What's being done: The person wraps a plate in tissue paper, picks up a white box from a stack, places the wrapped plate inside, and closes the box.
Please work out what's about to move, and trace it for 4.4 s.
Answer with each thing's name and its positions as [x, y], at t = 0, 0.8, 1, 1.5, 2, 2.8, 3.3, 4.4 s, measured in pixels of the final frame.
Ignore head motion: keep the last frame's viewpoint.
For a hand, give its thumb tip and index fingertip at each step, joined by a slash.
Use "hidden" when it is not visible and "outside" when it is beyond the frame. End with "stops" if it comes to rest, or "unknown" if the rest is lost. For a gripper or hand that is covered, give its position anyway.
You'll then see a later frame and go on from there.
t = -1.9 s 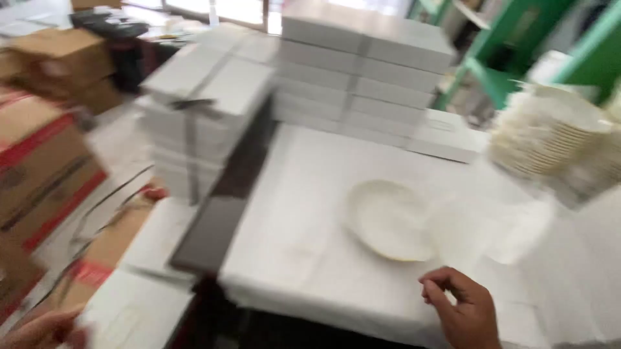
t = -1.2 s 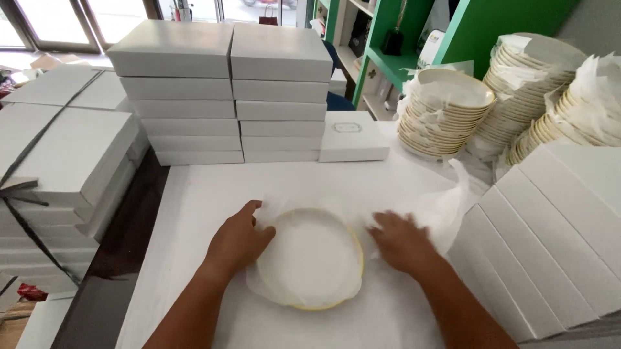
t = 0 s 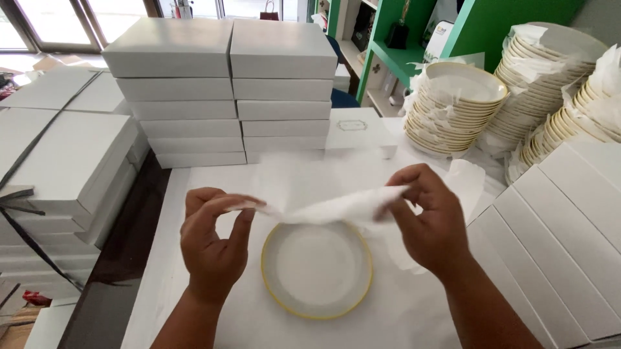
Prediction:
yellow-rimmed white plate: [467, 83] [467, 83] [467, 83] [450, 74] [448, 76] [433, 9] [318, 196] [315, 262]
white tissue sheet: [320, 199] [323, 253] [323, 253] [323, 253] [323, 253] [323, 253] [318, 268] [262, 222]
left hand: [247, 207]/[248, 206] [271, 218]/[268, 229] [269, 217]/[265, 221] [267, 215]/[262, 205] [267, 216]/[260, 201] [269, 210]/[262, 198] [271, 220]/[251, 233] [265, 232]/[251, 241]
right hand: [386, 191]/[392, 193] [457, 91]/[457, 86] [455, 117]/[474, 105] [466, 104]/[476, 99] [450, 90]/[474, 96] outside [351, 242]/[353, 242] [336, 313]/[314, 299]

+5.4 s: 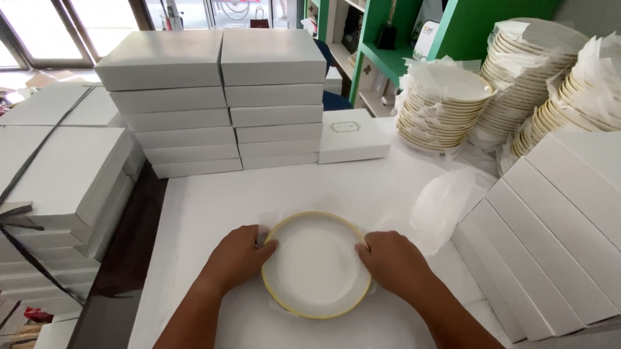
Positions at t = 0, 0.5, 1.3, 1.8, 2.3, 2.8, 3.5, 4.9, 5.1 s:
yellow-rimmed white plate: [316, 265] [315, 285] [310, 297] stops
white tissue sheet: [274, 219] [348, 225] [332, 237] [332, 237] hidden hidden hidden hidden hidden
crumpled white tissue sheet: [440, 209] [440, 209] [442, 198] [465, 179] hidden hidden hidden hidden hidden
white box with gold emblem: [50, 176] [50, 176] [50, 176] [50, 176] [50, 176] [42, 174] [52, 179] [44, 180] [79, 178]
dark ribbon tie: [8, 217] [8, 217] [8, 217] [8, 217] [8, 217] [8, 217] [8, 217] outside outside
left hand: [271, 245]/[254, 253] [269, 262]/[245, 260] [280, 244]/[263, 254] [278, 238]/[268, 244] [238, 197]/[250, 204] [226, 223]/[230, 234] [106, 259]/[105, 261] outside outside
right hand: [364, 247]/[381, 260] [364, 268]/[386, 286] [384, 223]/[387, 204] [427, 191]/[425, 195] [216, 212]/[215, 183] [101, 205]/[53, 188] [116, 203]/[78, 196] [81, 218]/[21, 189] [84, 217]/[9, 203]

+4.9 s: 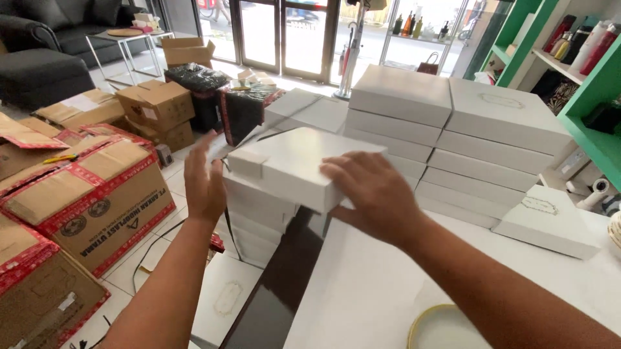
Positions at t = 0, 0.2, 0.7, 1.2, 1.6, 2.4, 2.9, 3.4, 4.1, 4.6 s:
white box with gold emblem: [303, 163] [320, 169] [407, 192] [498, 248] [508, 242] [504, 255] [478, 254] [482, 284] [492, 272] [498, 282]
dark ribbon tie: [223, 157] [346, 247] stops
left hand: [216, 160]/[216, 137] [273, 198]/[272, 156] [151, 193]/[150, 195] [389, 274]/[359, 196] [450, 231]/[450, 210] [495, 257]/[520, 257] [494, 278]/[488, 238] [495, 296]/[502, 275] [470, 238]/[482, 253] [472, 248]/[486, 259]
right hand: [331, 203]/[320, 171] [342, 206]/[322, 180] [452, 239]/[443, 187] outside outside/[600, 273] [569, 291]/outside [540, 302]/[563, 268] [547, 333]/[603, 306] [559, 320]/outside outside

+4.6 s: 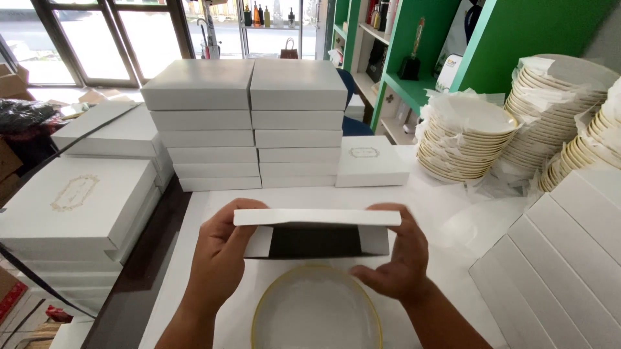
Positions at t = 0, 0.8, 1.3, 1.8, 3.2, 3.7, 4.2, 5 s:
yellow-rimmed white plate: [316, 315] [316, 315] [316, 315] [316, 315] [316, 315] [318, 323] [369, 310] [409, 316]
white tissue sheet: hidden hidden hidden hidden hidden hidden [303, 283] [329, 295]
white box with gold emblem: [316, 231] [312, 218] [320, 220] [330, 222] [326, 215] [331, 208] [335, 213] [330, 220]
left hand: [254, 213]/[271, 218] [251, 227]/[238, 176] [304, 243]/[291, 217] [312, 253]/[298, 224] [267, 252]/[298, 209] [276, 250]/[298, 204] [278, 257]/[301, 213] [316, 294]/[308, 280]
right hand: [351, 271]/[378, 220] [333, 247]/[352, 200] [367, 222]/[395, 190] [354, 225]/[388, 193] [358, 218]/[357, 207] [373, 327]/[358, 306] [393, 272]/[406, 269] [467, 335]/[455, 316]

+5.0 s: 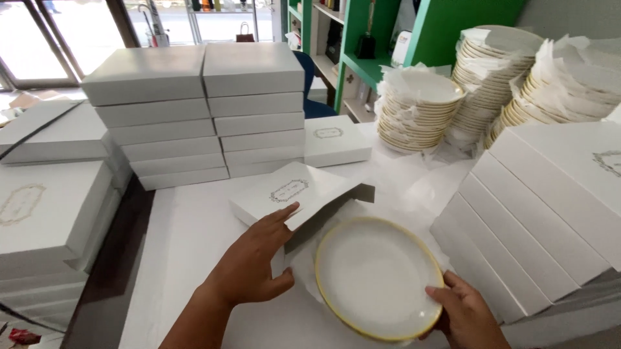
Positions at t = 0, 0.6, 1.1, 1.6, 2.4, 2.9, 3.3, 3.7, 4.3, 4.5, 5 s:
yellow-rimmed white plate: [378, 278] [371, 261] hidden hidden [280, 181] [279, 187] [278, 194] hidden hidden hidden hidden
white box with gold emblem: [296, 199] [336, 216] [335, 232] [329, 222] [284, 208] [283, 210] stops
left hand: [289, 270]/[281, 258] [334, 311]/[349, 263] [351, 343]/[376, 310] [304, 251]/[327, 241] [258, 222]/[236, 191] [242, 219]/[208, 195] [241, 218]/[232, 188] [239, 210]/[205, 189] [214, 203]/[228, 200] [224, 206]/[228, 196] [247, 211]/[239, 199]
right hand: [429, 285]/[418, 272] [399, 247]/[389, 243] [386, 240]/[374, 238] [394, 234]/[389, 236] [309, 193]/[327, 168] [314, 198]/[332, 177] [318, 183]/[323, 142] [341, 174]/[336, 171] [349, 171]/[338, 170] [350, 172]/[340, 165] [337, 190]/[337, 177]

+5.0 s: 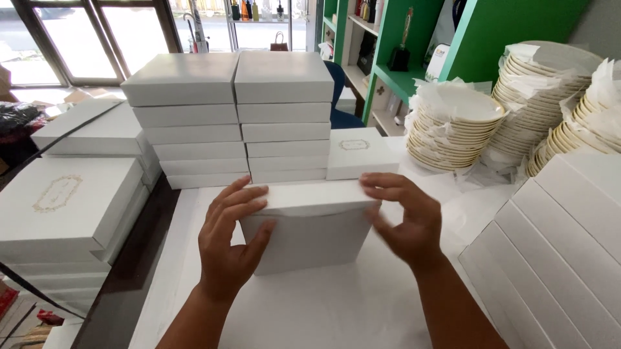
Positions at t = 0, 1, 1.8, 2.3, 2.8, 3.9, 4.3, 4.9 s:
white box with gold emblem: [309, 225] [305, 232] [317, 307] [360, 232] [389, 142] [361, 138] stops
left hand: [270, 218]/[263, 205] [282, 226]/[273, 225] outside [255, 299]/[249, 272] [258, 248]/[250, 258] [256, 252]/[251, 262] [257, 254]/[255, 259] [258, 257]/[258, 265]
right hand: [365, 205]/[365, 192] [337, 216]/[350, 222] [376, 331]/[359, 317] [411, 260]/[406, 239] [425, 144]/[429, 148] [352, 165]/[351, 138] [347, 164]/[349, 136] [460, 127]/[458, 128]

